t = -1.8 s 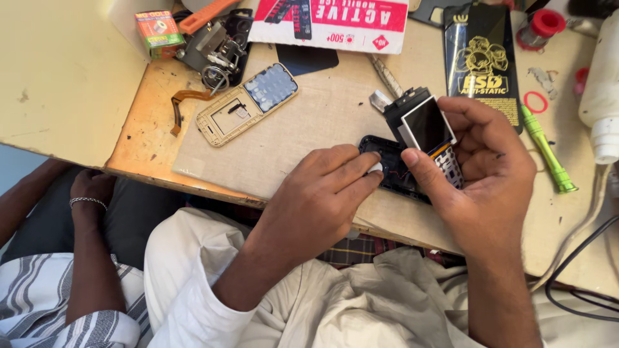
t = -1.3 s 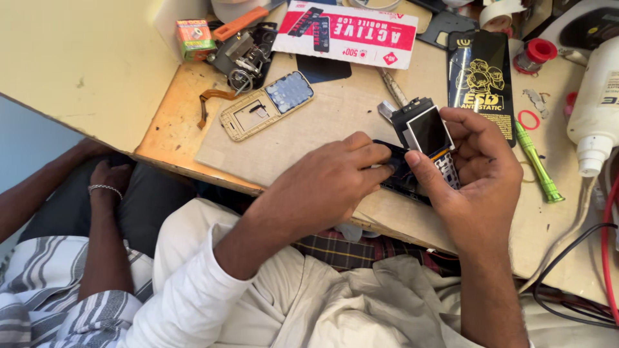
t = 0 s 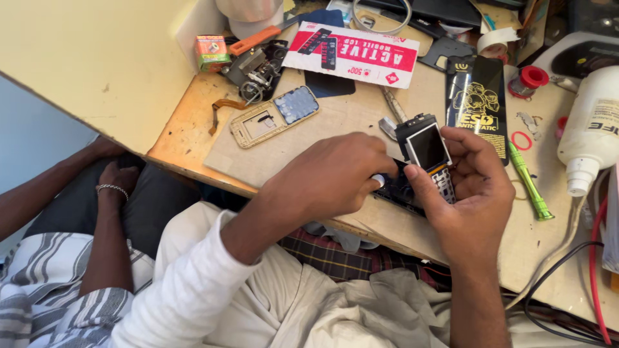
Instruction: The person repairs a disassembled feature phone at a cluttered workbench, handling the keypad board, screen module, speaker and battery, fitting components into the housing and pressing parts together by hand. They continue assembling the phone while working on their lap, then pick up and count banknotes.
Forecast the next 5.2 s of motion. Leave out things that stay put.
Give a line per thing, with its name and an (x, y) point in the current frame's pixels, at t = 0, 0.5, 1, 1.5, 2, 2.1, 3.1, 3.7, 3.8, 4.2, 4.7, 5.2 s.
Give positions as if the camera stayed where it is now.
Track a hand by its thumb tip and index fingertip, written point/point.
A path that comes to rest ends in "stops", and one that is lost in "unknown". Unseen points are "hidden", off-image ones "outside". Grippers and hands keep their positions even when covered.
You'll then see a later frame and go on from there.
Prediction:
left hand: (376, 189)/(385, 180) (368, 208)/(383, 190) (371, 210)/(377, 198) (373, 219)/(381, 201) (369, 217)/(386, 190) (366, 221)/(383, 193) (360, 212)/(385, 175) (333, 172)/(266, 106) (333, 170)/(271, 102) (350, 254)/(299, 166) (324, 218)/(247, 99) (372, 196)/(395, 115)
right hand: (408, 171)/(443, 130) (412, 168)/(443, 132) (409, 172)/(441, 140) (411, 173)/(442, 138) (405, 178)/(432, 144) (406, 182)/(431, 148) (431, 206)/(476, 146) (504, 206)/outside (506, 204)/outside (511, 270)/outside (615, 308)/outside (454, 191)/(471, 162)

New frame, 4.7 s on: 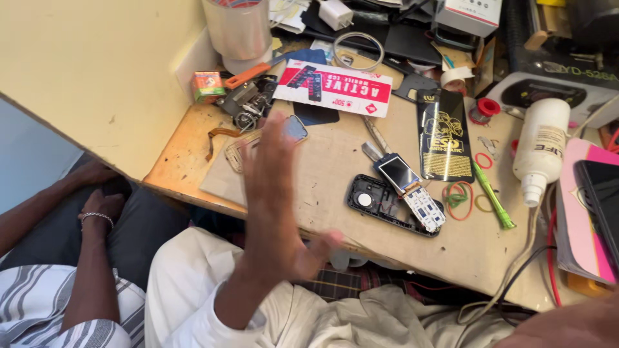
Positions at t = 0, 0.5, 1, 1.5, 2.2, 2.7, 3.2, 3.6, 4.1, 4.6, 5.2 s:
phone keypad circuit board with screen: (410, 188) (410, 188) (413, 188) (408, 191) (399, 194) (383, 197) (380, 198) (378, 203) (373, 208) (371, 211) (367, 208)
black phone back housing: (391, 206) (391, 206) (391, 206) (391, 206) (391, 206) (391, 206) (382, 205) (392, 197) (387, 191) (368, 189) (362, 185)
left hand: (327, 228)/(259, 128) (362, 212)/(378, 139) (372, 184)/(420, 147) (380, 193)/(418, 161) (381, 203)/(400, 175) (343, 207)/(372, 154) (348, 222)/(366, 176) (344, 215)/(360, 191) (333, 214)/(350, 195) (331, 220)/(346, 201) (331, 215)/(341, 199)
right hand: (569, 294)/(571, 227) (433, 205)/(445, 178) (434, 186)/(441, 174) (437, 191)/(448, 163) (387, 212)/(405, 159) (375, 219)/(384, 165) (371, 218)/(378, 177) (394, 221)/(408, 175) (379, 233)/(383, 187) (367, 240)/(363, 184) (355, 234)/(354, 179)

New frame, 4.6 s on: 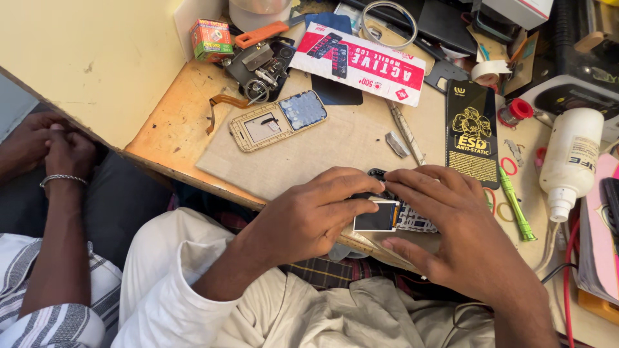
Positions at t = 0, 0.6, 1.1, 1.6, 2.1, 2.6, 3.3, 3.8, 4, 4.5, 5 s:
phone keypad circuit board with screen: (395, 216) (389, 210) (393, 206) (394, 207) (398, 203) (390, 208) (388, 211) (387, 218) (388, 217) (395, 214) (403, 208)
black phone back housing: (392, 189) (384, 182) (422, 199) stops
left hand: (351, 221)/(373, 205) (351, 216)/(366, 201) (349, 217)/(366, 199) (349, 202)/(368, 189) (356, 178)/(383, 171) (343, 187)/(374, 179) (358, 210)/(376, 192) (351, 212)/(369, 184) (351, 210)/(368, 190) (362, 205)/(373, 186) (374, 190)/(386, 170)
right hand: (388, 247)/(389, 185) (374, 239)/(379, 177) (424, 187)/(435, 140) (413, 190)/(414, 177) (422, 183)/(424, 168) (422, 196)/(419, 173) (410, 229)/(414, 208) (413, 206)/(417, 193) (414, 206)/(418, 194) (426, 219)/(425, 202) (418, 218)/(409, 202)

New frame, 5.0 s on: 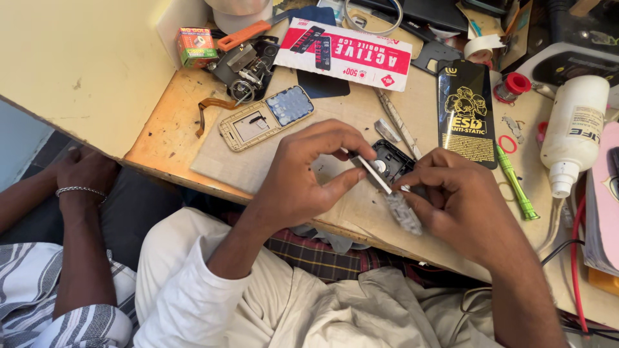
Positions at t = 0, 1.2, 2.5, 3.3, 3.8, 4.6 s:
phone keypad circuit board with screen: (389, 191) (399, 162) (402, 172) (412, 180) (415, 171) (416, 165)
left hand: (360, 176)/(368, 155) (365, 144)/(375, 127) (375, 131)/(392, 120) (384, 171)/(396, 142) (376, 166)/(377, 152) (379, 168)/(378, 160)
right hand: (411, 202)/(401, 187) (413, 196)/(425, 176) (400, 163)/(397, 173) (414, 167)/(405, 175) (412, 163)/(404, 166) (395, 173)/(417, 134)

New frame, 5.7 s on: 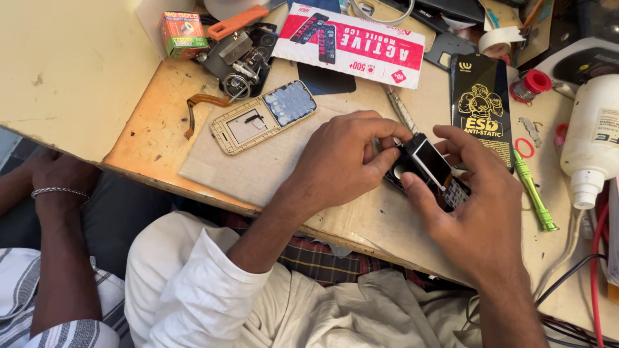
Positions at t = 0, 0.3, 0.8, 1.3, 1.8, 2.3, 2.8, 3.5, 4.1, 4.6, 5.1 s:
phone keypad circuit board with screen: (436, 174) (445, 166) (442, 175) (403, 202) (409, 189) (403, 182) (404, 183) (409, 174) (427, 173) (436, 180) (438, 185)
black phone back housing: (419, 185) (425, 184) (418, 200) (414, 224) (411, 213) (408, 207) (417, 211) (417, 203) (437, 199) (454, 206) (459, 209)
left hand: (393, 157)/(406, 140) (401, 179)/(423, 134) (396, 184)/(399, 145) (402, 200)/(390, 154) (403, 218)/(421, 150) (405, 209)/(424, 151) (404, 206)/(427, 140) (404, 195)/(447, 133) (415, 197)/(438, 150) (435, 202)/(463, 162) (432, 206)/(467, 163)
right hand: (416, 181)/(440, 131) (429, 176)/(454, 121) (419, 189)/(450, 138) (425, 212)/(442, 160) (440, 234)/(444, 180) (443, 231)/(446, 185) (428, 210)/(436, 171) (419, 201)/(428, 183) (446, 198)/(448, 186) (451, 200)/(452, 186) (464, 206)/(462, 167)

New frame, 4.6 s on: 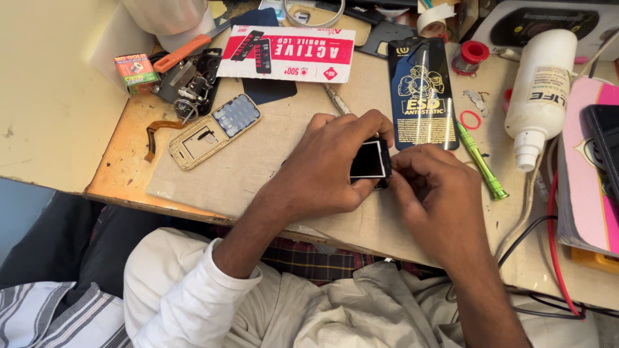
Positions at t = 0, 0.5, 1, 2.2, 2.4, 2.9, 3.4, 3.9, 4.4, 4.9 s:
phone keypad circuit board with screen: (367, 161) (372, 165) (375, 162) (375, 160) (382, 160) (379, 156) (360, 163) (356, 161) (356, 155) (351, 152)
black phone back housing: (377, 183) (383, 185) (388, 182) (383, 186) (389, 185) (388, 183) (379, 186) (376, 179) (380, 172) (371, 160)
left hand: (373, 183)/(385, 140) (373, 187)/(393, 140) (382, 187)/(399, 142) (389, 188)/(397, 153) (396, 189)/(404, 149) (398, 186)/(407, 140) (383, 193)/(398, 146) (378, 182)/(391, 142) (383, 174)/(386, 139) (384, 177)/(386, 132)
right hand: (393, 179)/(392, 165) (408, 183)/(398, 145) (408, 184)/(401, 143) (409, 194)/(408, 183) (407, 192)/(406, 169) (405, 183)/(410, 153) (397, 192)/(407, 159) (392, 194)/(403, 161) (389, 194)/(399, 163) (386, 190)/(391, 163)

